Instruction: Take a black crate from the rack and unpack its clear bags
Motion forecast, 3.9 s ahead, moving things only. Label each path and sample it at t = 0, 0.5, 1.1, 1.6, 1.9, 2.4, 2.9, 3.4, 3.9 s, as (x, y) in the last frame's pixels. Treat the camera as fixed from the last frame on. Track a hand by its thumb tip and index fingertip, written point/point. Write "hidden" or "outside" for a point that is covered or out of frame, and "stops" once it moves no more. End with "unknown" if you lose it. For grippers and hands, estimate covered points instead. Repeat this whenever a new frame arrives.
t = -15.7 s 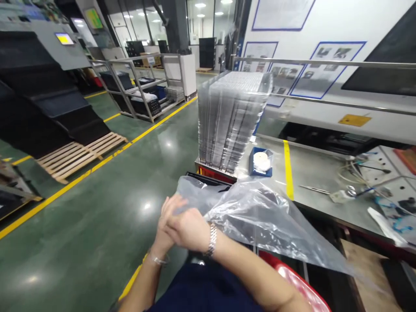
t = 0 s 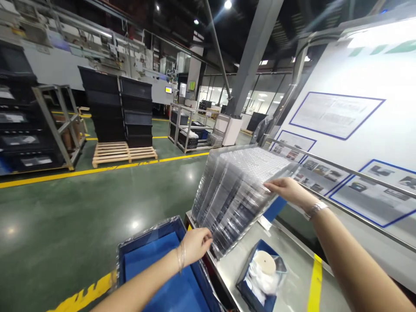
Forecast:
clear plastic tray: (255, 163) (260, 161) (259, 162) (260, 163) (258, 164) (251, 165) (334, 47) (123, 220) (173, 303)
left hand: (208, 243)/(210, 243) (247, 205)/(251, 198) (256, 201)/(262, 186) (253, 203)/(259, 188) (254, 203)/(259, 187) (258, 206)/(260, 186) (244, 181)/(236, 171) (107, 272)/(92, 259) (151, 310)/(135, 309)
right hand: (263, 183)/(267, 195) (269, 183)/(274, 195) (260, 185)/(270, 195) (266, 189)/(265, 191) (270, 188)/(271, 194) (270, 159)/(275, 167) (312, 133)/(287, 161) (188, 293)/(189, 296) outside

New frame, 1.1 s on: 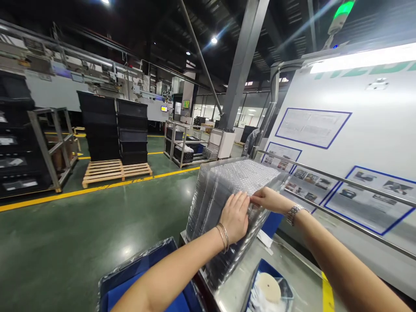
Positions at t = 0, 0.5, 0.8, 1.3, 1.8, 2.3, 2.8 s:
clear plastic tray: (246, 175) (246, 176) (245, 177) (239, 178) (285, 80) (107, 246) outside
left hand: (245, 216)/(249, 199) (243, 217)/(247, 201) (244, 218)/(247, 200) (249, 221)/(249, 199) (227, 196)/(223, 185) outside/(65, 297) outside
right hand: (249, 198)/(259, 208) (255, 202)/(254, 204) (258, 201)/(261, 207) (256, 172)/(261, 179) (282, 147)/(267, 173) outside outside

